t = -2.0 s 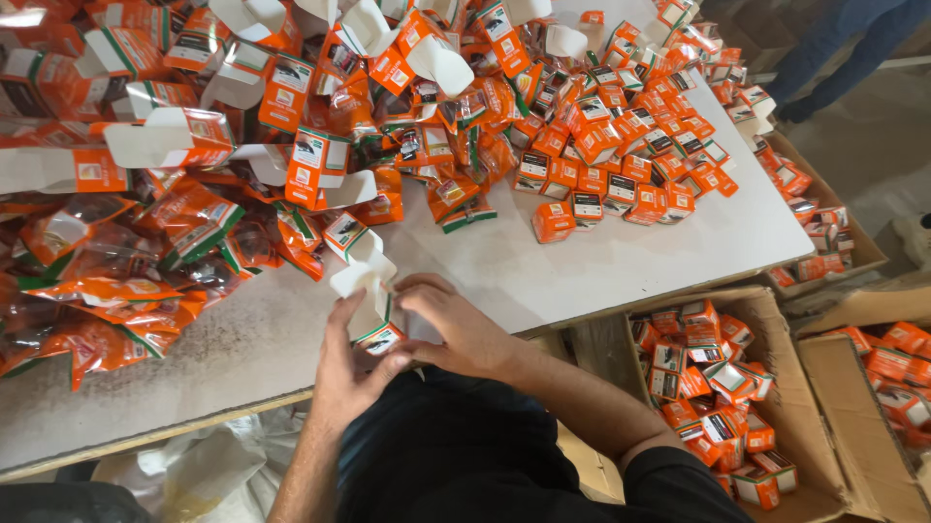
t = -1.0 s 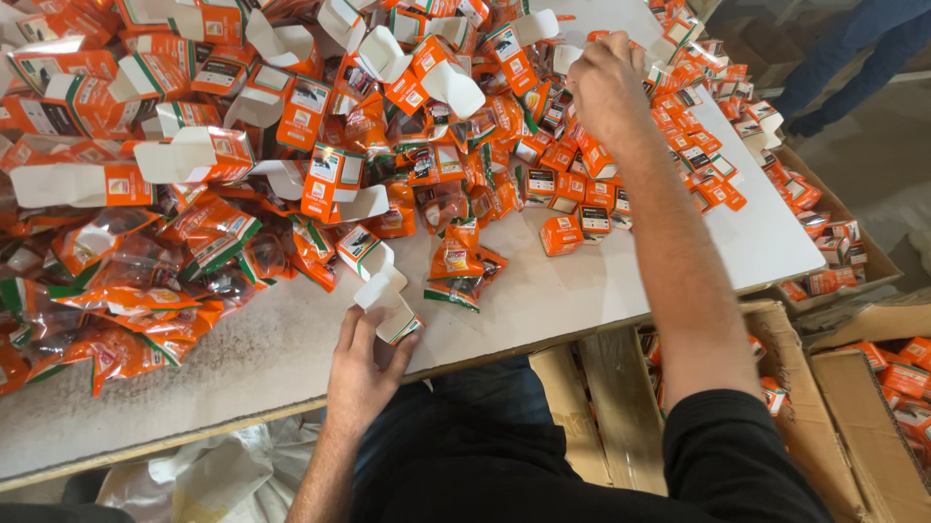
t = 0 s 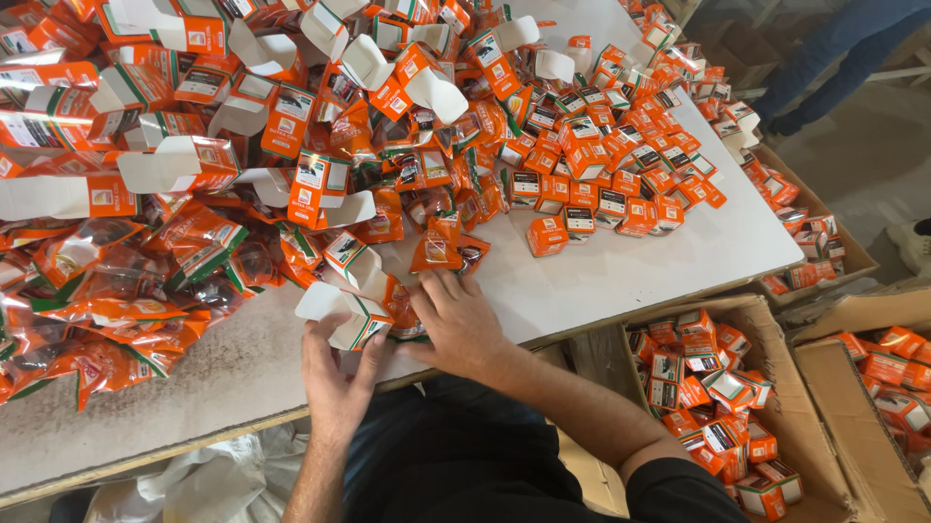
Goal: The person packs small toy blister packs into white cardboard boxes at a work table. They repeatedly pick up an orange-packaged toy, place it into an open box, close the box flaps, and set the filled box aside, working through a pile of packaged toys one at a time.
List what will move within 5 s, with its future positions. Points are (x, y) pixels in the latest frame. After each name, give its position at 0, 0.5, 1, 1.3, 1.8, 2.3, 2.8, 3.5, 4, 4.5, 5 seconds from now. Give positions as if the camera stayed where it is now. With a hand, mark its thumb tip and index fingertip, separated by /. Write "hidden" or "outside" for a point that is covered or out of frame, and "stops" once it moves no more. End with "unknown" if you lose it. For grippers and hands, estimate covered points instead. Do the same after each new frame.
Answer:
small orange carton: (354, 321) (350, 324) (400, 327) (403, 331) (409, 321) (407, 322) (422, 325) (421, 312) (422, 317) (422, 332) (430, 334)
orange plastic toy packet: (406, 312) (399, 334) (426, 329) (443, 326) (428, 321) (412, 315) (426, 334) hidden hidden hidden hidden
left hand: (379, 338)/(346, 316) (376, 341)/(337, 318) (413, 357)/(386, 327) (383, 357)/(390, 337) (415, 351)/(393, 331) (419, 360)/(395, 312) (428, 358)/(417, 313) (422, 354)/(418, 321) (424, 347)/(414, 328) (419, 356)/(394, 326) (424, 359)/(421, 353)
right hand: (404, 353)/(415, 296) (405, 358)/(402, 333) (431, 311)/(428, 296) (427, 316)/(425, 301) (420, 316)/(422, 292) (426, 344)/(420, 303) (436, 334)/(431, 310) (428, 343)/(426, 300) (438, 330)/(431, 309) (431, 348)/(419, 323) (441, 359)/(429, 331)

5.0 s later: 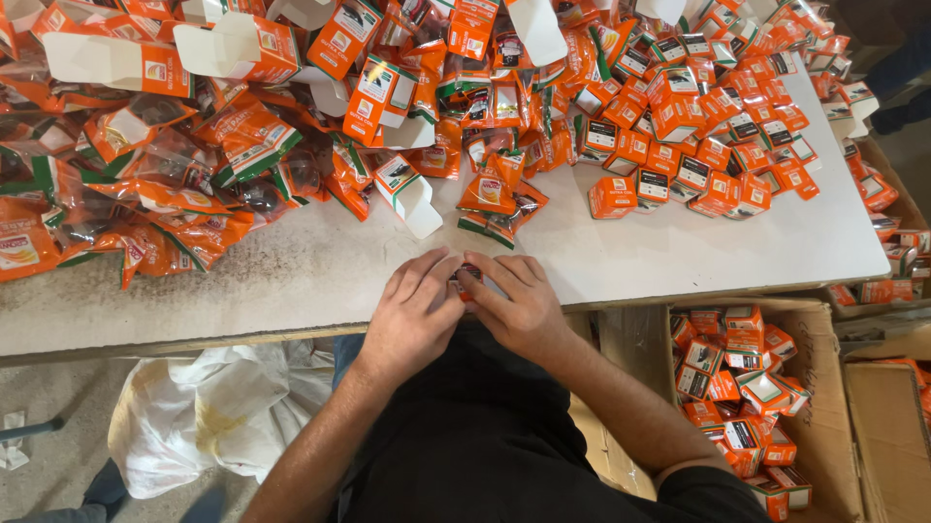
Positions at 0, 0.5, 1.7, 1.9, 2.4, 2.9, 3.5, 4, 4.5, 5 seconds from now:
small orange carton: (464, 279) (463, 286) (459, 291) (462, 289) (635, 163) hidden hidden hidden hidden hidden
small orange carton: (403, 189) (403, 189) (403, 189) (403, 189) (403, 189) (406, 225) (417, 260) (459, 280) (464, 257) (464, 256)
orange plastic toy packet: (490, 186) (490, 186) (490, 186) (490, 186) (490, 186) (479, 174) (488, 219) (498, 267) (503, 248) (464, 265)
left hand: (454, 302)/(452, 296) (458, 309)/(455, 282) (459, 316)/(447, 288) (454, 314)/(452, 304) (445, 240)/(467, 207) (403, 248)/(406, 200) (435, 275)/(401, 247) (444, 302)/(444, 281) (462, 286)/(450, 252) (458, 288)/(450, 246)
right hand: (471, 306)/(464, 276) (471, 302)/(468, 289) (472, 308)/(469, 296) (468, 315)/(464, 302) (628, 182)/(638, 161) (469, 180)/(461, 150) (475, 269)/(474, 258) (476, 259)/(487, 234) (489, 252)/(504, 225) (459, 280)/(462, 250)

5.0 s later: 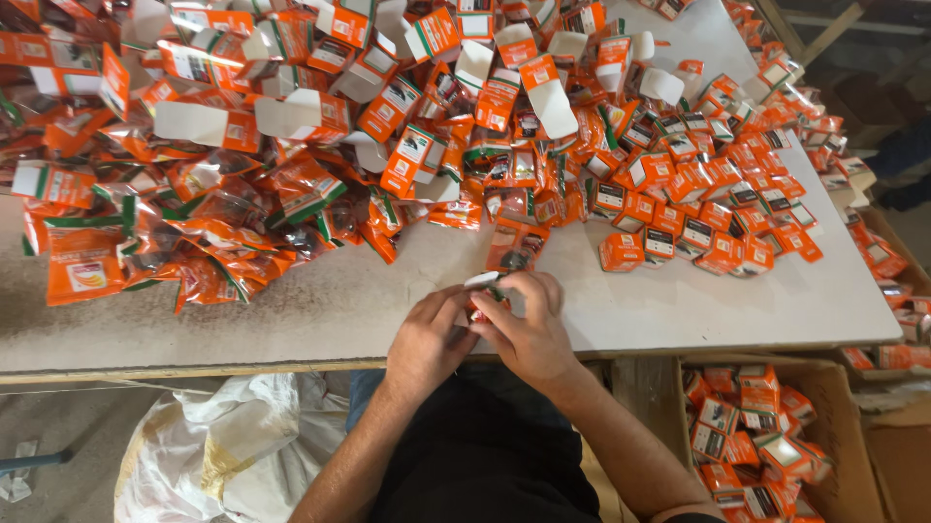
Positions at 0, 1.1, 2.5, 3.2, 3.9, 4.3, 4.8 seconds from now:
small orange carton: (482, 301) (487, 299) (474, 306) (467, 312) (596, 257) stops
small orange carton: (412, 161) (412, 161) (412, 161) (412, 161) (412, 161) (414, 138) (470, 308)
orange plastic toy packet: (516, 244) (516, 244) (516, 244) (516, 244) (518, 244) (522, 288) (521, 319)
left hand: (474, 333)/(468, 292) (473, 336)/(479, 306) (467, 331)/(463, 309) (458, 345)/(461, 325) (399, 206)/(389, 172) (428, 160)/(408, 127) (463, 333)/(463, 309)
right hand: (475, 325)/(479, 296) (497, 310)/(521, 273) (479, 326)/(471, 290) (478, 338)/(468, 316) (498, 265)/(509, 227) (487, 295)/(500, 287) (489, 312)/(498, 284)

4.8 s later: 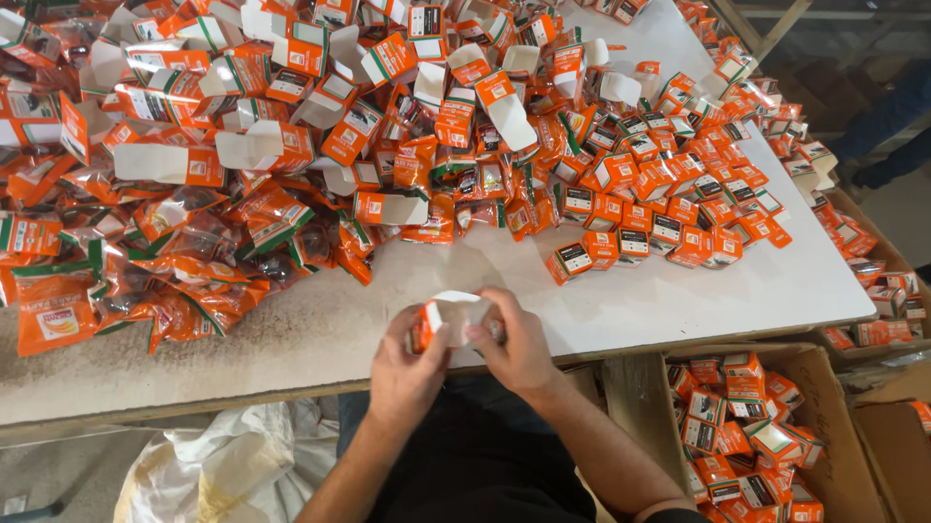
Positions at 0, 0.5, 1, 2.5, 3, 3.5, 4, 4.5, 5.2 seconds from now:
small orange carton: (452, 321) (456, 328) (452, 314) (457, 316) (449, 313) (453, 312) (459, 325) (460, 320) (480, 302)
orange plastic toy packet: (493, 330) (492, 316) (500, 327) (459, 320) (455, 315) hidden hidden hidden hidden
left hand: (449, 347)/(446, 323) (427, 355)/(436, 336) (456, 334)/(441, 294) (460, 348)/(445, 318) (454, 347)/(450, 326) (454, 345)/(445, 324) (455, 349)/(438, 325) (459, 349)/(453, 330) (392, 259)/(372, 221)
right hand: (473, 323)/(479, 295) (473, 309)/(478, 284) (494, 340)/(506, 297) (456, 341)/(459, 322) (469, 335)/(468, 305) (463, 342)/(457, 311) (465, 349)/(458, 319) (461, 338)/(457, 320) (494, 317)/(489, 301)

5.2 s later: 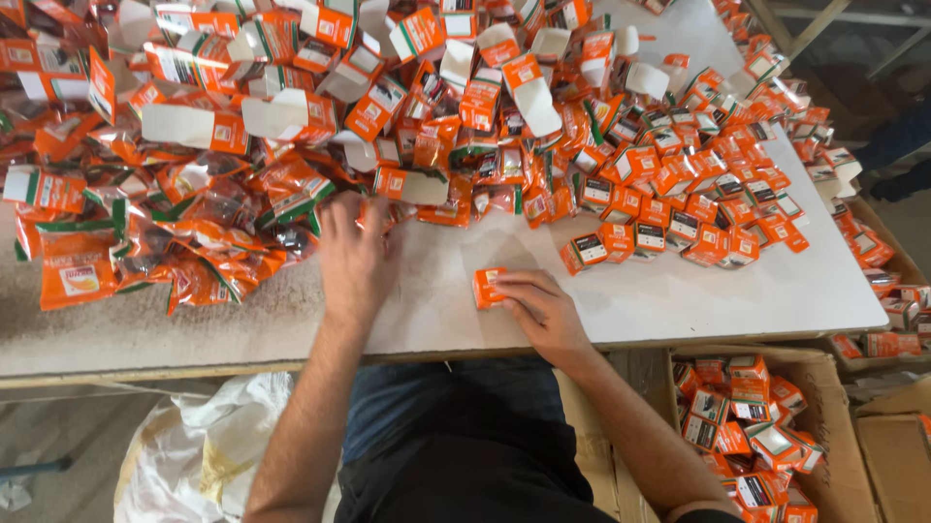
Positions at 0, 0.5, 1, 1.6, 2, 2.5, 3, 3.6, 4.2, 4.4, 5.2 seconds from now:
small orange carton: (490, 288) (489, 290) (554, 234) stops
small orange carton: (407, 186) (407, 186) (407, 186) (415, 199) (470, 278) (468, 302) stops
orange plastic toy packet: hidden hidden hidden (456, 316) (508, 301) (510, 306) (515, 311) (471, 305) (466, 294) (465, 298) hidden
left hand: (405, 240)/(389, 201) (481, 314)/(479, 262) (389, 240)/(368, 209) (403, 242)/(406, 199) (452, 314)/(453, 272) (441, 325)/(444, 306) (472, 321)/(456, 280) (472, 324)/(463, 281) (469, 328)/(459, 296) (470, 324)/(450, 284) (467, 330)/(458, 308)
right hand: (503, 304)/(499, 288) (507, 307)/(504, 297) (534, 268)/(537, 254) (452, 325)/(449, 309) (485, 301)/(497, 265) (491, 290)/(492, 285) (510, 333)/(520, 283) (493, 324)/(478, 287) (475, 322)/(471, 299) (470, 324)/(467, 296) (478, 315)/(476, 297)

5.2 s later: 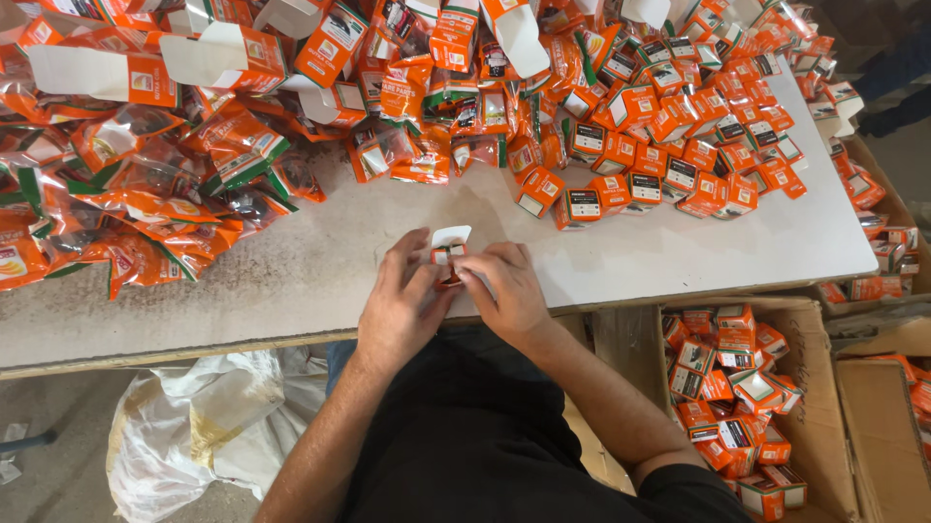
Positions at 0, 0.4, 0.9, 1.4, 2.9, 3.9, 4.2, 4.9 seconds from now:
small orange carton: (448, 260) (449, 262) (449, 262) (453, 259) (537, 212) stops
small orange carton: hidden hidden hidden hidden (395, 251) (423, 262) (435, 265) (440, 260)
orange plastic toy packet: (380, 153) (380, 153) (380, 153) (380, 153) (445, 281) (456, 256) (502, 270) (441, 271)
left hand: (451, 292)/(440, 270) (447, 286)/(420, 264) (453, 286)/(433, 257) (446, 284)/(440, 261) (370, 281)/(383, 261) (432, 302)/(414, 272) (443, 292)/(427, 245) (454, 294)/(436, 250)
right hand: (462, 276)/(459, 258) (457, 282)/(449, 253) (456, 272)/(450, 254) (477, 280)/(464, 257) (454, 291)/(441, 272) (446, 260)/(451, 237) (496, 295)/(507, 241) (446, 286)/(451, 263)

